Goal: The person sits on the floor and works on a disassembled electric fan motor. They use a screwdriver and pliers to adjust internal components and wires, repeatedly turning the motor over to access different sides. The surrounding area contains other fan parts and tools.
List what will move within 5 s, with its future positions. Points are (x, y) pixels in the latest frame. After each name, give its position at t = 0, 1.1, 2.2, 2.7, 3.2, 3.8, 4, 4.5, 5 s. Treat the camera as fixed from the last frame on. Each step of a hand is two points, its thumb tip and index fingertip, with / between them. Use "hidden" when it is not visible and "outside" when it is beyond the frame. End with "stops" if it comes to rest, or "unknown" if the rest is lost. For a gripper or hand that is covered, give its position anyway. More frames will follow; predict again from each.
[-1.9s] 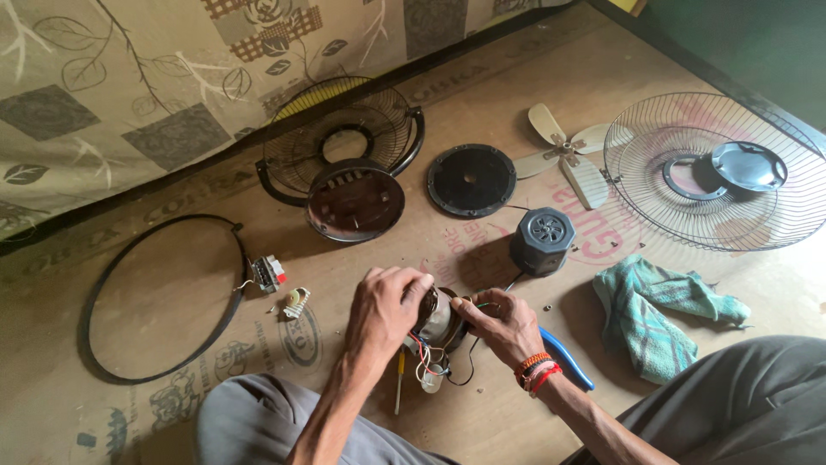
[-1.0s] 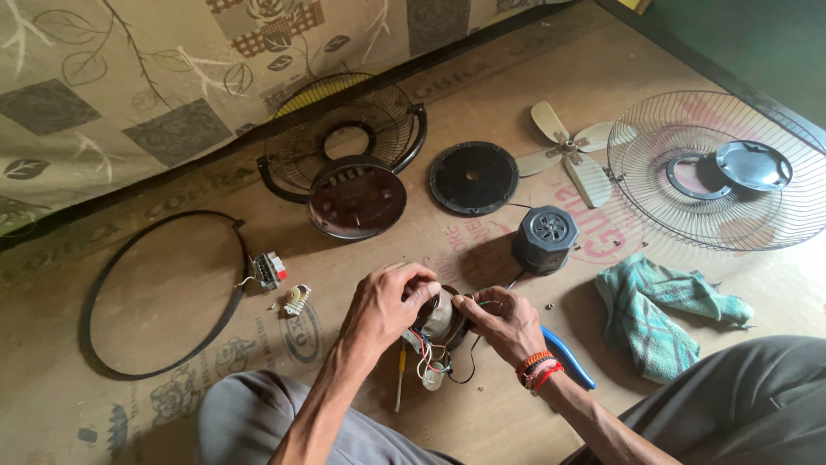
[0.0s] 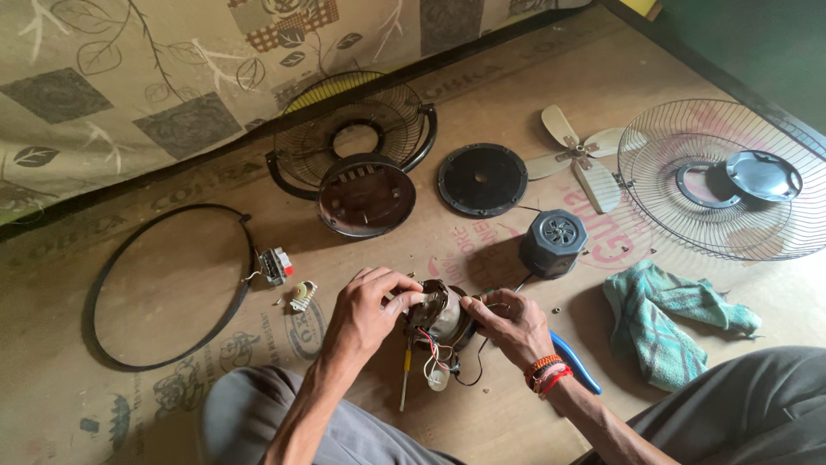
fan motor with wires: (439, 316) (439, 317) (438, 313) (461, 297) (458, 306) stops
left hand: (417, 296)/(414, 287) (437, 296)/(433, 280) (392, 313)/(405, 302) (396, 301)/(398, 295) (457, 284)/(452, 277) (460, 286)/(458, 276) (462, 286)/(461, 277) stops
right hand: (469, 301)/(477, 309) (467, 303)/(474, 309) (483, 304)/(478, 305) (505, 297)/(503, 291) (490, 301)/(491, 299) stops

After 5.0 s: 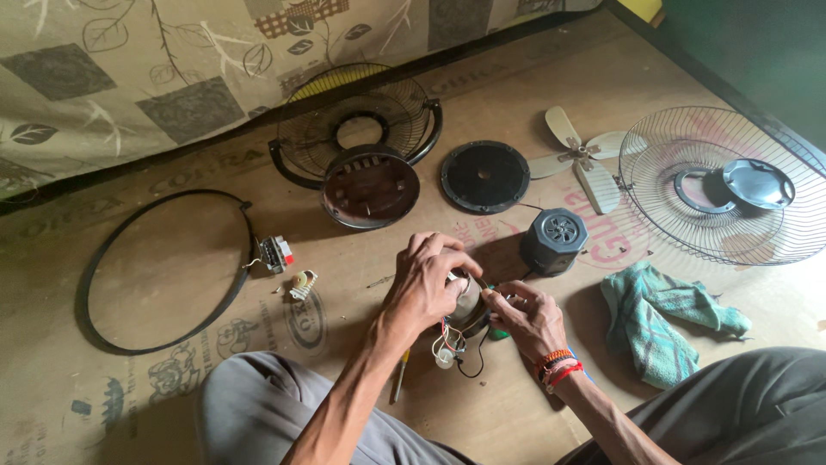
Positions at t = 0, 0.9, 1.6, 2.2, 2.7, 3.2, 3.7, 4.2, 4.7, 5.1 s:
long thin metal bolt: (379, 282) (379, 282) (379, 282) (379, 282) (379, 282) (379, 282) (379, 282) (379, 282) (379, 282) (399, 275)
left hand: (464, 284)/(471, 269) (466, 276)/(457, 271) (469, 278)/(457, 275) (469, 279)/(458, 273) (465, 279)/(467, 272) (452, 274)/(444, 271) (450, 280)/(452, 265) (416, 279)/(425, 288) (410, 297)/(412, 286) (390, 291)/(388, 275)

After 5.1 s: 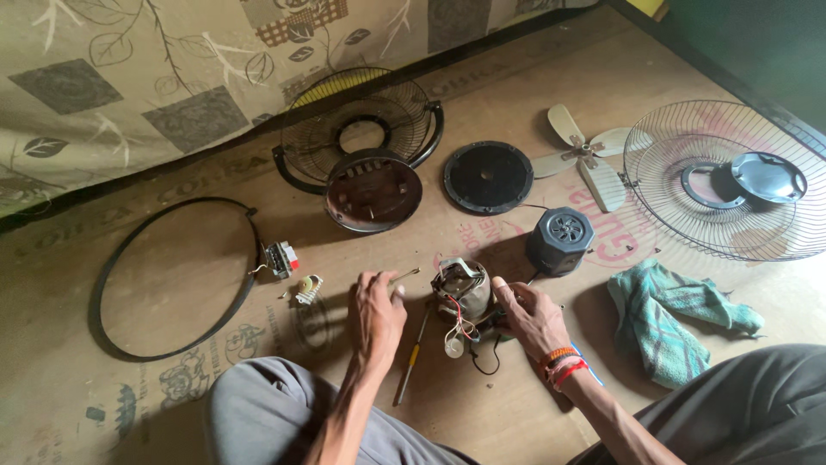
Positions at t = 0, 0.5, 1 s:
long thin metal bolt: (401, 276) (463, 291) (526, 306)
left hand: (396, 292)/(393, 276) (429, 275)/(430, 271) (475, 291)/(478, 261)
right hand: (497, 285)/(505, 295) (511, 269)/(508, 250) (552, 305)/(542, 303)

